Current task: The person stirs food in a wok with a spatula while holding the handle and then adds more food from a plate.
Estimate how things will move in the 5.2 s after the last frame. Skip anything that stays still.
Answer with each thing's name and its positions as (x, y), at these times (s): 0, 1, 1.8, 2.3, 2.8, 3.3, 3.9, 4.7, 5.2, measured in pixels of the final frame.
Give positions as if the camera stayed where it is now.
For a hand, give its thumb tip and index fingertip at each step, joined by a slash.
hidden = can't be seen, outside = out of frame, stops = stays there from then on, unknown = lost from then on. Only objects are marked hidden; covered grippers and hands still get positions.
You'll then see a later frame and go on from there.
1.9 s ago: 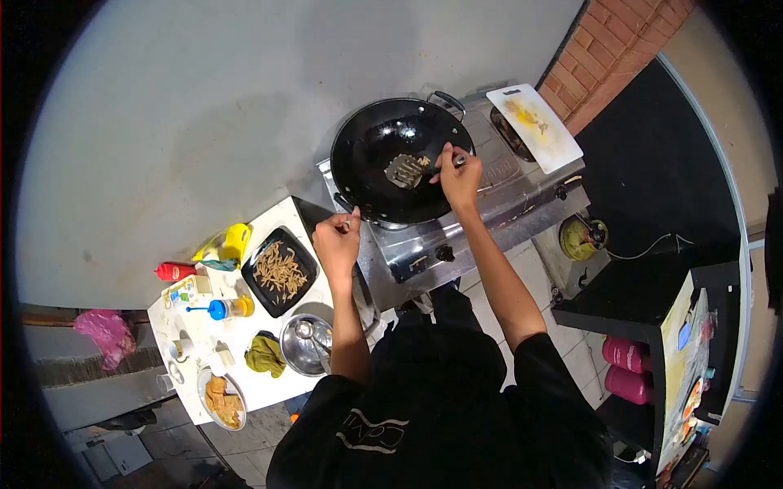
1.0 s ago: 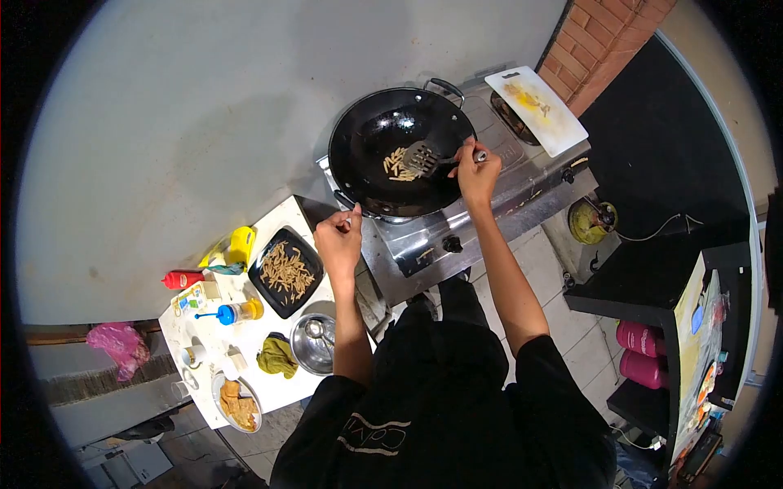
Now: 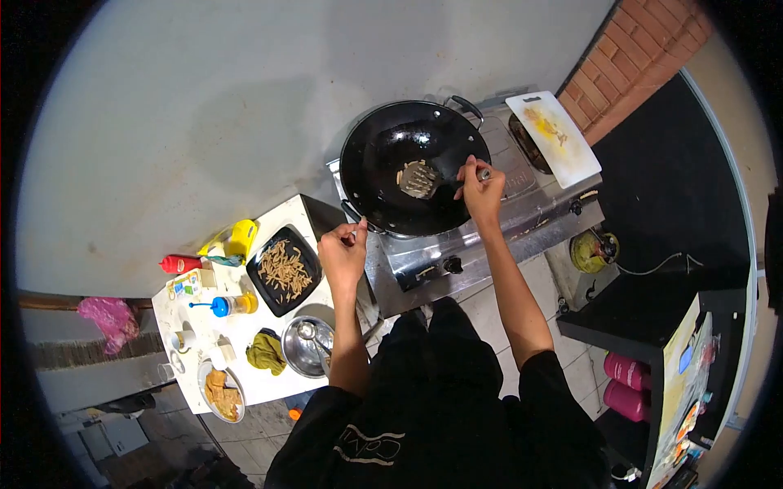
slotted metal spatula: (439, 180) (443, 168) (444, 162) (453, 165) (445, 167) (445, 168) (455, 160) (467, 150) (457, 156)
right hand: (469, 156)/(459, 176) (463, 137)/(462, 159) (459, 134)/(459, 155) (472, 133)/(472, 154) (467, 134)/(465, 155) (467, 138)/(465, 159) (477, 128)/(475, 148) (472, 122)/(479, 142) (460, 120)/(469, 136)

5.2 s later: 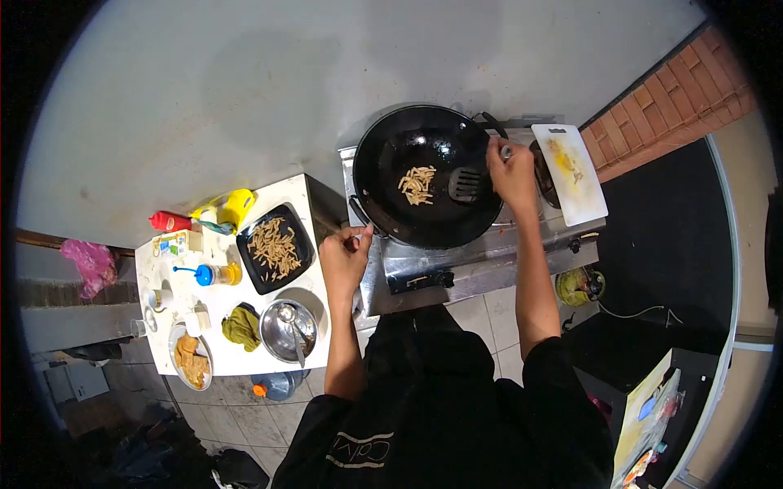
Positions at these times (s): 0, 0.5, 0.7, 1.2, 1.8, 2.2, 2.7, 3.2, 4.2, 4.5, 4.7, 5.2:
slotted metal spatula: (477, 176) (458, 178) (467, 178) (456, 189) (456, 186) (457, 195) (455, 191) (460, 183) (457, 177) (465, 166) (468, 179) (455, 176)
right hand: (489, 141)/(493, 159) (482, 140)/(479, 162) (492, 139)/(490, 163) (486, 149)/(482, 174) (501, 159)/(488, 179) (498, 168)/(488, 188) (500, 165)/(489, 184) (505, 162)/(493, 177) (482, 146)/(477, 168) (490, 134)/(484, 158) (496, 141)/(490, 165) (478, 143)/(475, 166)

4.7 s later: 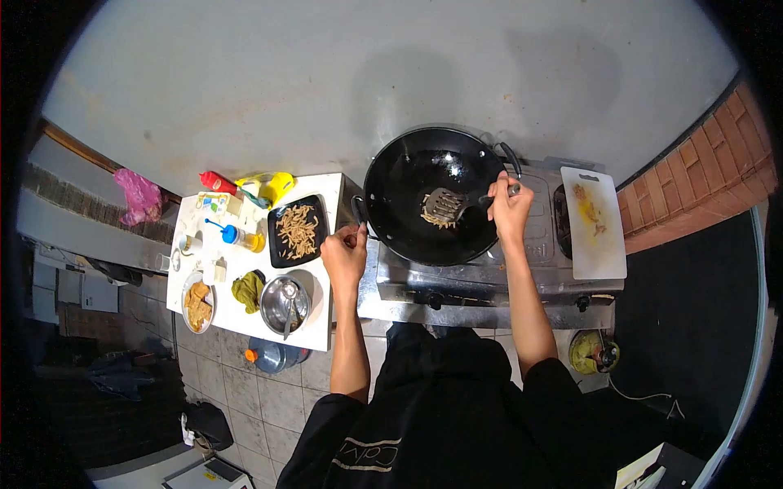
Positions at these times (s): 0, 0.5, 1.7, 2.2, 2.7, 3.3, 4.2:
right hand: (501, 170)/(491, 193) (484, 170)/(477, 192) (506, 184)/(500, 204) (496, 169)/(492, 192) (491, 163)/(489, 185) stops

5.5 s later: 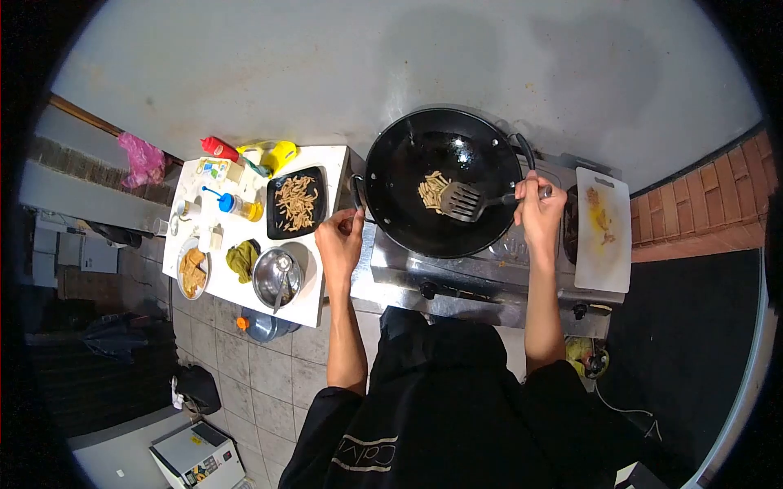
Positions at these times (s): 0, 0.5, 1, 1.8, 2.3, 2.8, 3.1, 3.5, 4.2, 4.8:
slotted metal spatula: (486, 202) (466, 186) (464, 194) (470, 192) (477, 202) (465, 193) (456, 199) (456, 198) (457, 205) (457, 208)
right hand: (530, 171)/(520, 193) (505, 159)/(496, 177) (501, 170)/(493, 190) (506, 181)/(494, 202) (516, 197)/(502, 213) (519, 180)/(499, 190) (504, 187)/(486, 201) (496, 183)/(480, 199) (508, 197)/(490, 209) (501, 192)/(485, 208)

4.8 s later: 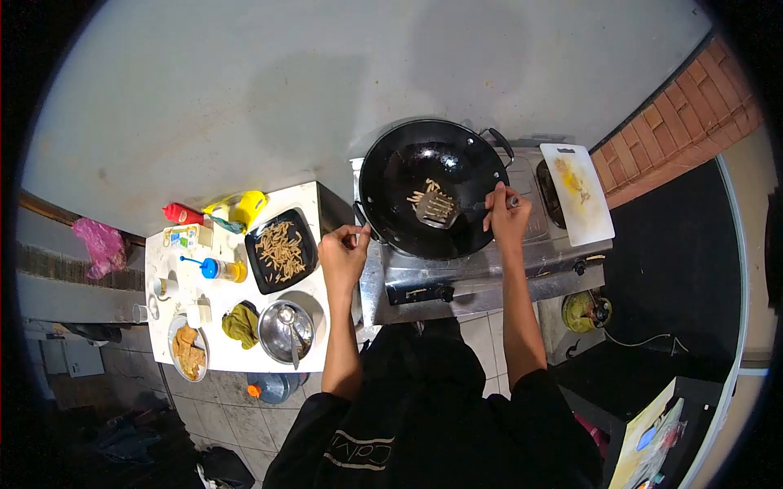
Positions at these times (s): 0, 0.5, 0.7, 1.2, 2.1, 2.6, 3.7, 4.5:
slotted metal spatula: (462, 208) (465, 209) (461, 199) (458, 190) (462, 198) (465, 200) (486, 199) (474, 196)
right hand: (499, 182)/(487, 201) (509, 187)/(494, 205) (506, 179)/(491, 195) (493, 165)/(482, 185) (508, 181)/(494, 194) (503, 176)/(491, 195) (515, 170)/(509, 192) (489, 163)/(491, 181)

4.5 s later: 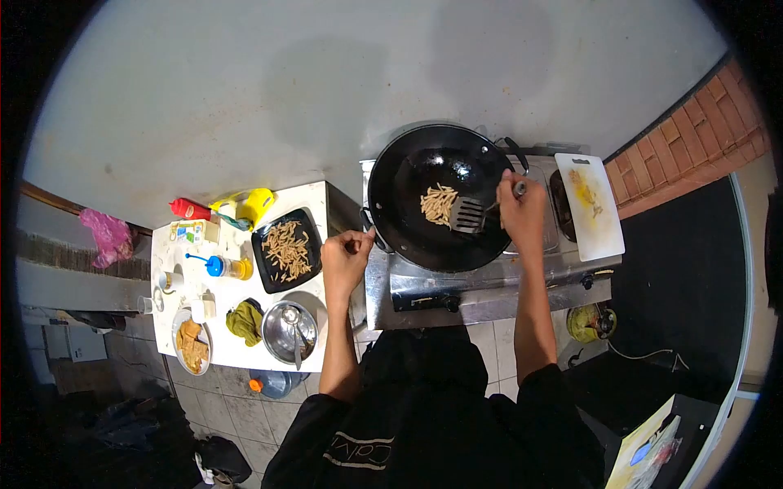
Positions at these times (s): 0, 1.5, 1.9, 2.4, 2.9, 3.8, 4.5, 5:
slotted metal spatula: (485, 209) (467, 206) (475, 207) (470, 206) (479, 220) (471, 212) stops
right hand: (502, 176)/(503, 195) (503, 181)/(491, 203) (514, 183)/(501, 204) (512, 183)/(498, 203) (520, 196)/(508, 217) (508, 184)/(497, 206) (519, 188)/(505, 207) (510, 187)/(498, 208)

